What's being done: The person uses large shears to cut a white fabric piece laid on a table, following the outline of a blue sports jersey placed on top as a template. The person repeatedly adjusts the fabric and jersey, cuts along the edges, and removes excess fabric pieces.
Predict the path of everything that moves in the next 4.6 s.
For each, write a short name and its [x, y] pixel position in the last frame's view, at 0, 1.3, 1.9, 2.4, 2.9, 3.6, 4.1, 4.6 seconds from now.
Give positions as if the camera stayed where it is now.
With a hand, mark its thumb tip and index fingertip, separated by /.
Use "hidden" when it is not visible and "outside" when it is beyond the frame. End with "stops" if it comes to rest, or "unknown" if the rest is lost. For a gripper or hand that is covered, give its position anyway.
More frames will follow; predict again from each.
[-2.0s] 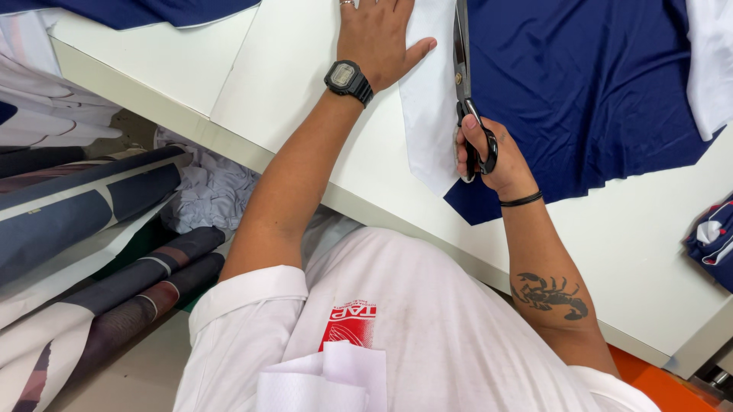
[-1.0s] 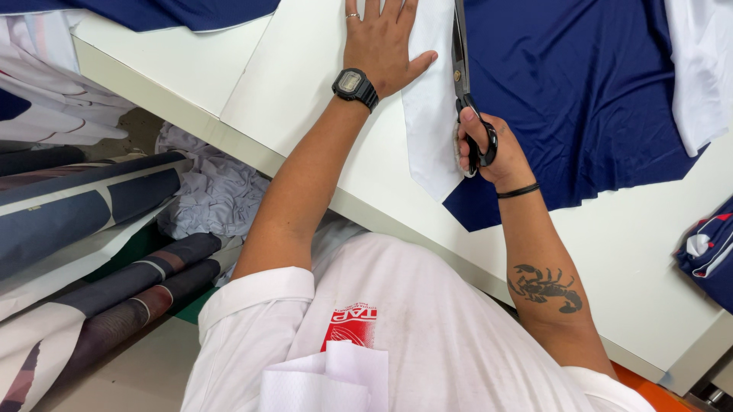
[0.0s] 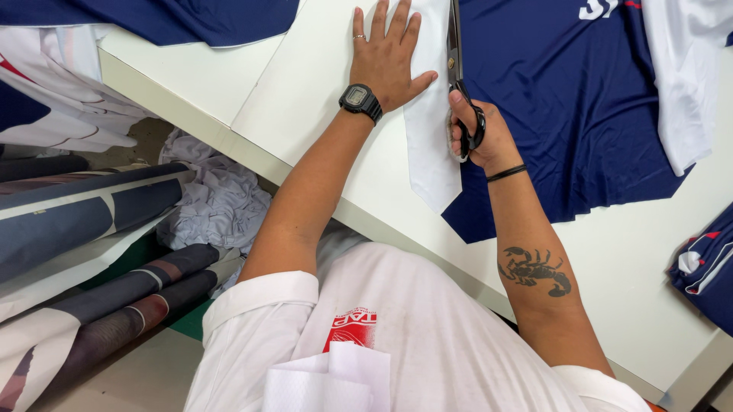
large black shears: [457, 76] [454, 34] [454, 13] [485, 105] [619, 250] [612, 257] [482, 292] [489, 246]
navy, red and white jersey panel: [561, 97] [561, 97] [561, 97] [561, 97] [613, 189] [614, 215] [581, 223] [581, 223]
white fabric offcut: [431, 120] [431, 120] [431, 120] [431, 120] [458, 151] [457, 139] [462, 136] [420, 109]
left hand: [430, 76]/[413, 14] [432, 73]/[412, 10] [432, 71]/[411, 8] [421, 130]/[410, 72] [339, 105]/[330, 99] [413, 188]/[392, 169] [457, 208]/[461, 170] [482, 162]/[497, 114]
right hand: [454, 90]/[455, 120] [456, 36]/[452, 80] [449, 19]/[454, 56] [465, 160]/[493, 149] [567, 279]/[601, 287] [568, 281]/[598, 293] [476, 342]/[457, 331] [482, 277]/[459, 282]

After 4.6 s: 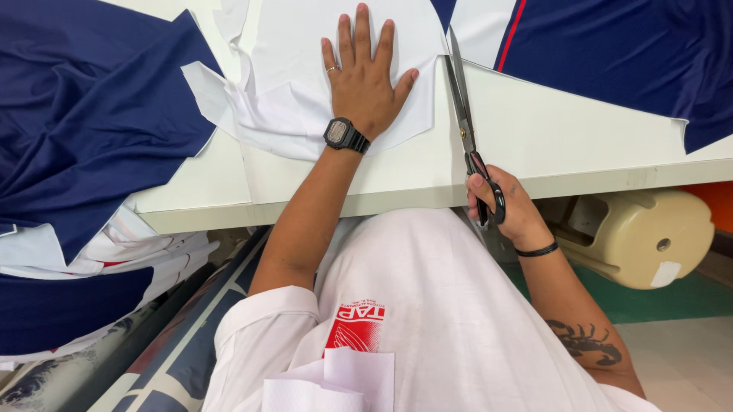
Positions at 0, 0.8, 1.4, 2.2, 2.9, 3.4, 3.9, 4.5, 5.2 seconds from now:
large black shears: [468, 140] [458, 128] [466, 128] [441, 115] [440, 106] [437, 102] [425, 71] [437, 61] [448, 16]
white fabric offcut: [315, 74] [315, 74] [315, 74] [301, 93] [299, 96] [287, 99] [280, 85] [289, 81] [290, 71]
left hand: [412, 71]/[387, 22] [410, 72]/[385, 24] [410, 73]/[384, 23] [392, 70]/[384, 71] [389, 70]/[382, 72] [363, 66]/[358, 70] [356, 61]/[353, 67] [359, 53]/[356, 59] [347, 44]/[344, 49]
right hand: [473, 174]/[470, 191] [458, 161]/[462, 184] [463, 159]/[474, 181] [450, 144]/[458, 168] [445, 132]/[462, 158] [448, 125]/[463, 149] [437, 93]/[456, 119] [449, 85]/[471, 104] [465, 34]/[493, 56]

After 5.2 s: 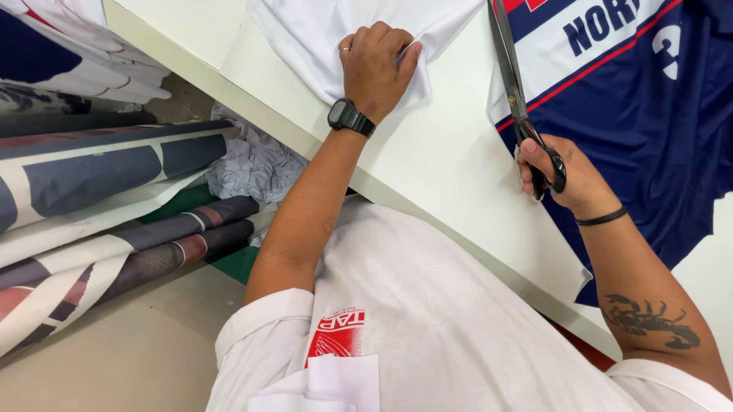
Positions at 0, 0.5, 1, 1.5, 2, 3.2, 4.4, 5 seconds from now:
large black shears: [518, 105] [522, 74] [536, 68] [544, 61] [526, 22] outside outside outside
white fabric offcut: [344, 29] [347, 24] [354, 28] [365, 18] [360, 13] [352, 6] [350, 8] outside
left hand: [417, 45]/[410, 46] [418, 41]/[412, 45] [418, 39]/[412, 44] [407, 44]/[400, 45] [397, 45]/[392, 49] [392, 45]/[388, 49] stops
right hand: [519, 137]/[522, 165] [522, 101]/[532, 136] [532, 101]/[558, 128] [548, 94]/[572, 124] [533, 50]/[552, 83] [529, 12]/[551, 48] outside/[544, 24] outside

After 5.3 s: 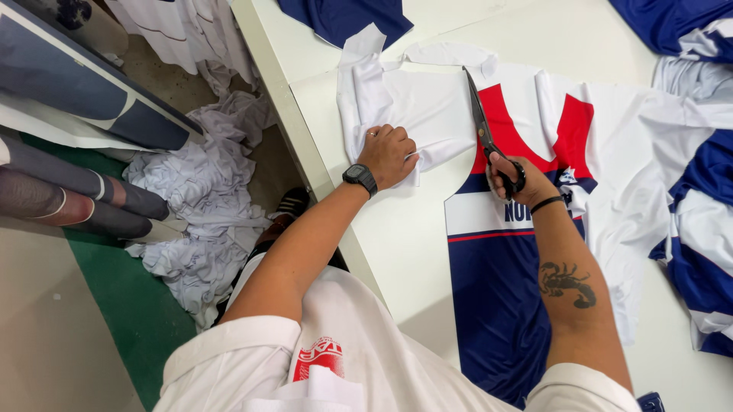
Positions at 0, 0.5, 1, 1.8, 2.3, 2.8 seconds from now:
large black shears: [484, 134] [510, 266] [495, 342] [516, 383] hidden hidden
navy, red and white jersey panel: [513, 240] [513, 240] [518, 295] [435, 283] [455, 314] [508, 305]
white fabric offcut: [401, 103] [377, 115] hidden hidden hidden hidden
left hand: [416, 158]/[409, 153] [360, 160]/[363, 127] [303, 266]/[278, 255] [479, 237]/[497, 213] [636, 186]/[649, 155] [537, 205]/[590, 172]
right hand: [492, 151]/[493, 173] [484, 290]/[505, 288] [459, 347]/[479, 367] [477, 381]/[490, 405] [504, 368]/[523, 389] unknown

